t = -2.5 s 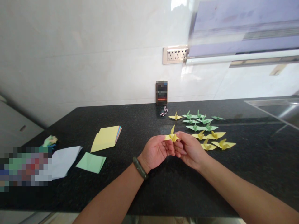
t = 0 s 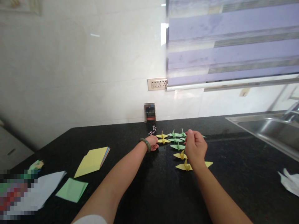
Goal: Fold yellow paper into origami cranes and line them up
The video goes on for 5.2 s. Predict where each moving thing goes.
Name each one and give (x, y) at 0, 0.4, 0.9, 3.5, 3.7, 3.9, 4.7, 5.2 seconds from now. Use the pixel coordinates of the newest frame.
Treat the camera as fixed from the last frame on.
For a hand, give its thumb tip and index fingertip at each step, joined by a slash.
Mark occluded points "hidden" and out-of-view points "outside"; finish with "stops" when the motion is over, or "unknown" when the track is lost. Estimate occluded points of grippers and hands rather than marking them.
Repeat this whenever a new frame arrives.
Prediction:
yellow square paper sheet: (92, 161) (92, 161) (92, 161) (153, 156) (147, 158) (147, 155) (151, 156) (151, 156)
right hand: (190, 131)/(185, 135) (187, 131)/(184, 136) (188, 131)/(184, 136) (166, 163)/(163, 159) (160, 161)/(154, 162) (155, 162)/(154, 163) (155, 153)/(161, 146) (156, 151)/(158, 155)

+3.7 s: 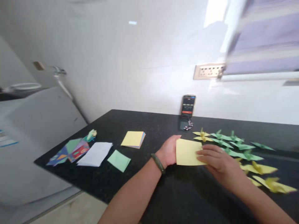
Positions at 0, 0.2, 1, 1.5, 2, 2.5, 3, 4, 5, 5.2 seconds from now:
yellow square paper sheet: (189, 152) (192, 149) (200, 152) (199, 152) (198, 152) (197, 153) (197, 153) (198, 153) (200, 161) (200, 162)
left hand: (183, 138)/(195, 143) (186, 144)/(192, 145) (196, 153)/(193, 150) (193, 150)/(191, 149) (194, 150)/(191, 150) (194, 151)/(192, 149) (194, 150)/(192, 148) (194, 150)/(191, 150) (195, 156)/(193, 159) (195, 155)/(193, 159)
right hand: (204, 160)/(196, 159) (200, 161)/(198, 161) (202, 151)/(207, 144) (203, 149)/(202, 153) (202, 149)/(202, 154) (200, 150)/(201, 154) (201, 149)/(201, 154) (203, 148)/(202, 154) (201, 151)/(204, 159) (201, 150)/(203, 157)

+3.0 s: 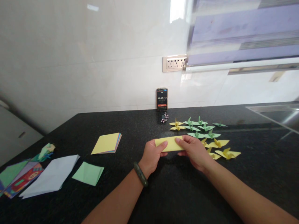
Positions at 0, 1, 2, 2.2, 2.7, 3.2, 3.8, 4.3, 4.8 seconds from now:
yellow square paper sheet: (169, 144) (170, 144) (172, 151) (172, 152) (173, 146) (168, 141) (174, 144) (172, 149) (172, 151)
left hand: (169, 141)/(168, 140) (169, 141)/(168, 141) (171, 146)/(170, 149) (171, 146)/(170, 150) (171, 144)/(170, 148) (166, 139)/(165, 142) (173, 146)/(171, 150) (172, 148)/(173, 146) (168, 146)/(170, 148)
right hand: (175, 139)/(176, 143) (176, 137)/(176, 143) (175, 140)/(178, 147) (175, 139)/(178, 146) (173, 143)/(172, 142) (176, 140)/(179, 144) (177, 138)/(177, 143) (175, 148)/(173, 152) (175, 148)/(175, 154)

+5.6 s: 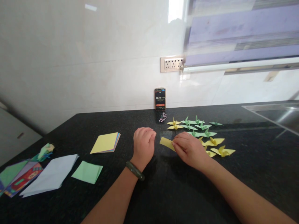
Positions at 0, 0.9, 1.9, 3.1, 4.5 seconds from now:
left hand: (156, 135)/(158, 136) (160, 139)/(160, 144) (163, 137)/(168, 134) (172, 147)/(175, 142) (174, 149)/(175, 148)
right hand: (174, 144)/(173, 148) (176, 139)/(174, 133) (168, 143)/(165, 151) (170, 142)/(172, 148) (169, 142)/(171, 145)

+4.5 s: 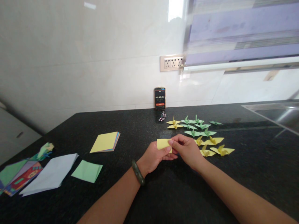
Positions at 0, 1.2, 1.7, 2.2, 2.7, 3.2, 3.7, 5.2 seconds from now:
yellow square paper sheet: (164, 145) (165, 146) (166, 146) (166, 146) (167, 149) (163, 145) (159, 140) (166, 142)
left hand: (173, 148)/(175, 147) (174, 148)/(174, 150) (168, 143)/(167, 140) (167, 142)/(167, 144) (168, 143)/(168, 145) (163, 139)/(163, 143) (157, 134)/(157, 136) (173, 147)/(164, 134)
right hand: (169, 141)/(170, 145) (170, 142)/(168, 142) (172, 141)/(171, 146) (170, 141)/(169, 142) (171, 143)/(172, 147) (169, 146)/(170, 149) (172, 140)/(172, 143) (172, 142)/(176, 148)

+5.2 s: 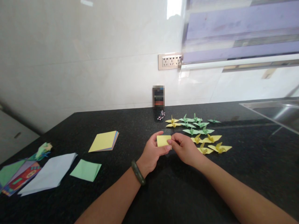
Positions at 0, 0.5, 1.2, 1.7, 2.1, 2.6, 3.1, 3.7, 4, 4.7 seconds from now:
yellow square paper sheet: (164, 141) (164, 140) (164, 140) (167, 137) (163, 143) (165, 138) (163, 139) (159, 135) stops
left hand: (171, 145)/(162, 133) (172, 144)/(168, 139) (173, 147)/(171, 144) (164, 137)/(170, 144) (166, 139)/(163, 140) (167, 140)/(165, 143) (160, 134)/(158, 142) stops
right hand: (170, 140)/(174, 147) (171, 139)/(175, 146) (170, 139)/(175, 146) (173, 136)/(178, 144) (168, 141)/(174, 148) (169, 137)/(176, 145) (167, 140)/(172, 147) (168, 138)/(167, 146) stops

